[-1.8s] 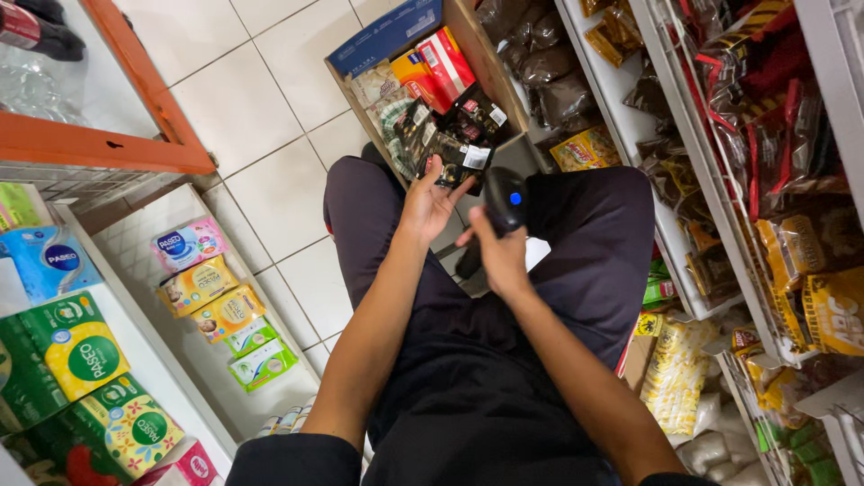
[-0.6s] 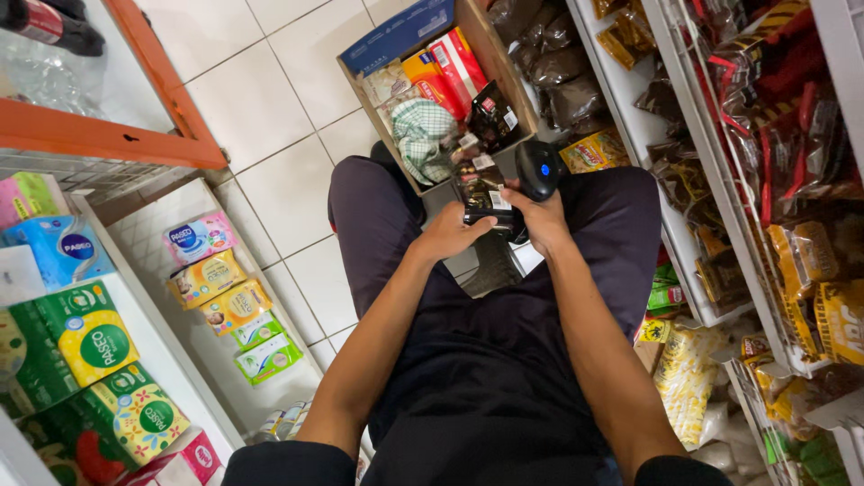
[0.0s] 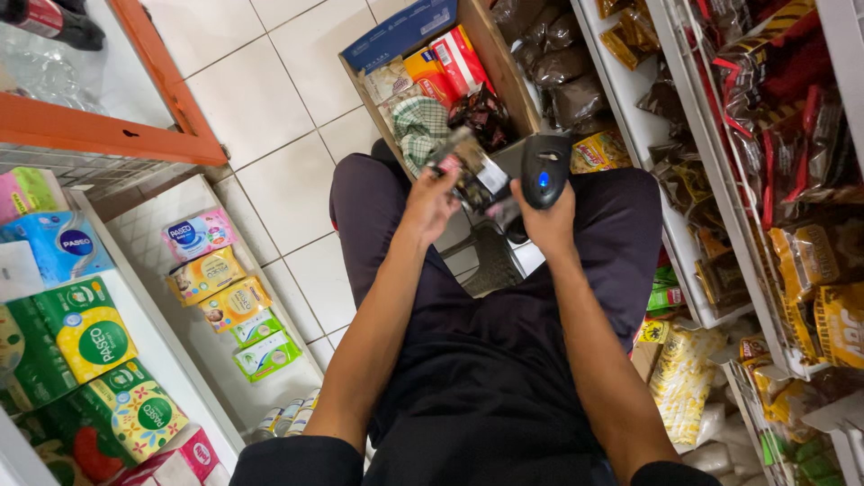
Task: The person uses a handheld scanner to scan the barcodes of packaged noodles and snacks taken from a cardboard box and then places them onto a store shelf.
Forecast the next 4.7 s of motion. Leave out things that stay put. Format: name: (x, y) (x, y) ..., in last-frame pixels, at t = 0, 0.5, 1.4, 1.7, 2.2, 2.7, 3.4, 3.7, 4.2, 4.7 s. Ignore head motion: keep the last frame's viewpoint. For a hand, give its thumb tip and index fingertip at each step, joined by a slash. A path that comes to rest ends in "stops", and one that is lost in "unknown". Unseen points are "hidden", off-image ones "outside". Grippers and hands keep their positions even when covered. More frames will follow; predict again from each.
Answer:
black handheld barcode scanner: (544, 173) (483, 205) (525, 191) (533, 188) (528, 184) (509, 194) (531, 186) (520, 197) (489, 215) (510, 212)
strip of black coffee sachets: (473, 169) (452, 147) (465, 157) (475, 185) (472, 190) (455, 193) (457, 180) (440, 160) (440, 160) (463, 188)
left hand: (455, 171)/(451, 162) (430, 161)/(430, 147) (461, 183)/(464, 187) (477, 210)/(473, 201) (447, 174)/(464, 179) (439, 183)/(443, 171) (449, 173)/(441, 153) (421, 160)/(421, 147) (421, 161)/(419, 147) (464, 190)/(455, 154)
right hand: (514, 185)/(527, 177) (456, 227)/(460, 222) (501, 194)/(500, 196) (511, 190)/(510, 194) (490, 213)/(507, 198) (478, 225)/(490, 209) (499, 202)/(505, 197) (492, 206)/(494, 206) (461, 226)/(462, 227) (501, 243)/(507, 216)

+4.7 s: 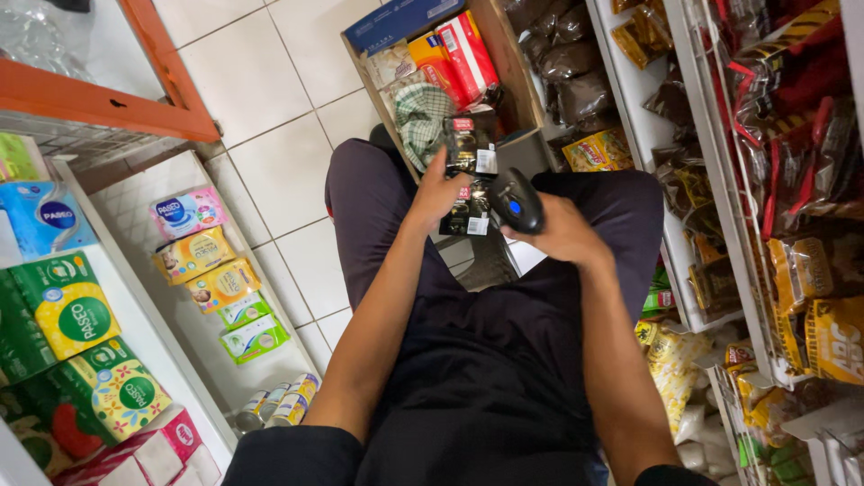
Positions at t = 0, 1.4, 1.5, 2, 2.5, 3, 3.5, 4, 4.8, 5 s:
black handheld barcode scanner: (516, 203) (547, 184) (554, 187) (549, 180) (556, 184) (570, 177) (573, 195) (545, 220) (532, 235) (537, 234)
strip of black coffee sachets: (467, 175) (491, 173) (488, 176) (494, 210) (499, 219) (505, 210) (478, 156) (471, 149) (480, 167) (484, 171)
left hand: (469, 177)/(461, 139) (481, 186)/(484, 170) (483, 190)/(482, 163) (473, 252)/(482, 245) (484, 192)/(487, 174) (493, 198)/(498, 184) (456, 159)/(465, 142) (455, 153)/(462, 137) (472, 190)/(471, 161) (477, 194)/(479, 167)
right hand: (504, 234)/(512, 207) (510, 201)/(522, 183) (520, 196)/(526, 189) (519, 199)/(522, 192) (520, 224)/(533, 202) (535, 211)/(545, 182) (540, 205)/(540, 205) (509, 233)/(511, 235) (542, 266)/(534, 233) (550, 264)/(541, 237)

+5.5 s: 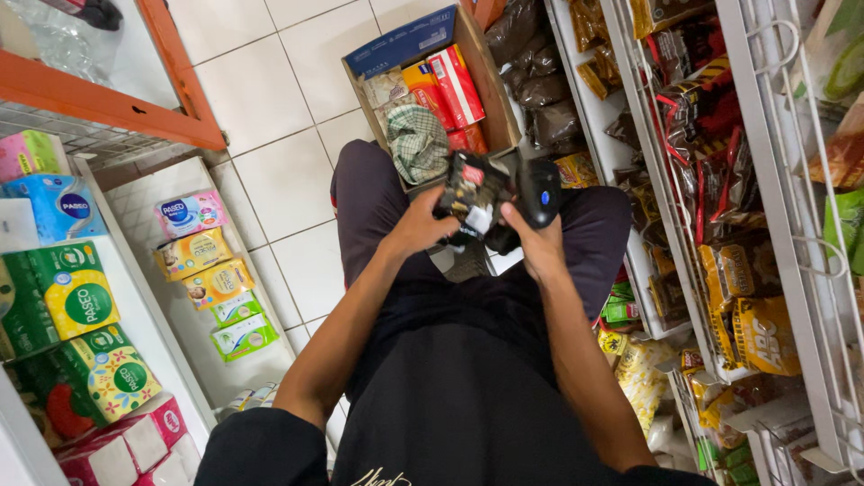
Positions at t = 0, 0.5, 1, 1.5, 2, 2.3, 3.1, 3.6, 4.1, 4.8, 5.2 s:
black handheld barcode scanner: (539, 193) (546, 183) (550, 188) (527, 205) (534, 198) (518, 202) (541, 179) (491, 214) (474, 218) (518, 216) (539, 230)
strip of black coffee sachets: (474, 198) (481, 208) (481, 212) (484, 198) (482, 226) (465, 202) (431, 163) (415, 158) (439, 160) (432, 174) (486, 239)
left hand: (456, 223)/(464, 197) (473, 218)/(475, 182) (473, 214)/(469, 183) (469, 221)/(462, 208) (438, 197)/(454, 201) (450, 196)/(455, 184) (435, 186)/(426, 166) (414, 170)/(409, 154) (448, 180)/(436, 159) (436, 195)/(435, 180) (484, 284)/(472, 228)
right hand: (504, 208)/(513, 194) (503, 204)/(521, 187) (508, 203)/(524, 193) (525, 197)/(501, 200) (501, 228)/(503, 209) (485, 237)/(495, 208) (502, 196)/(525, 185) (460, 234)/(463, 229) (447, 239)/(449, 233) (487, 227)/(487, 221) (530, 236)/(510, 236)

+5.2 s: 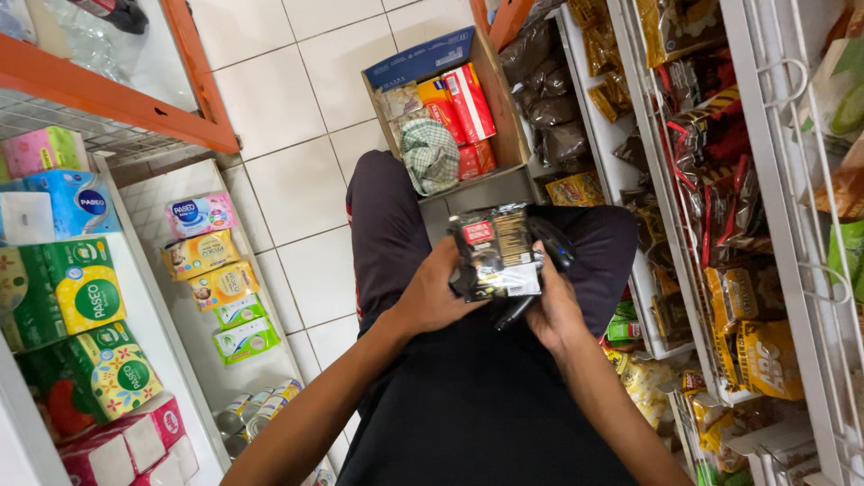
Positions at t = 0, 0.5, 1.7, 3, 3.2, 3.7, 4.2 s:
black handheld barcode scanner: (548, 246) (547, 236) (558, 210) (533, 214) (518, 185) (443, 160) (468, 160)
strip of black coffee sachets: (495, 252) (499, 266) (498, 233) (434, 169) (384, 170) (372, 182) (359, 169)
green and white checked cloth: (429, 154) (429, 154) (429, 154) (429, 154) (429, 154) (391, 76) (370, 32)
left hand: (493, 297)/(483, 241) (490, 273)/(495, 254) (489, 238)/(489, 223) (427, 178)/(424, 167) (384, 188)/(378, 172) (372, 195)/(367, 184) (360, 180)/(354, 167)
right hand: (539, 251)/(518, 250) (525, 254)/(513, 247) (519, 230)/(534, 206) (505, 226)/(509, 216) (492, 194)/(496, 191) (429, 160)/(428, 166) (453, 170)/(454, 165)

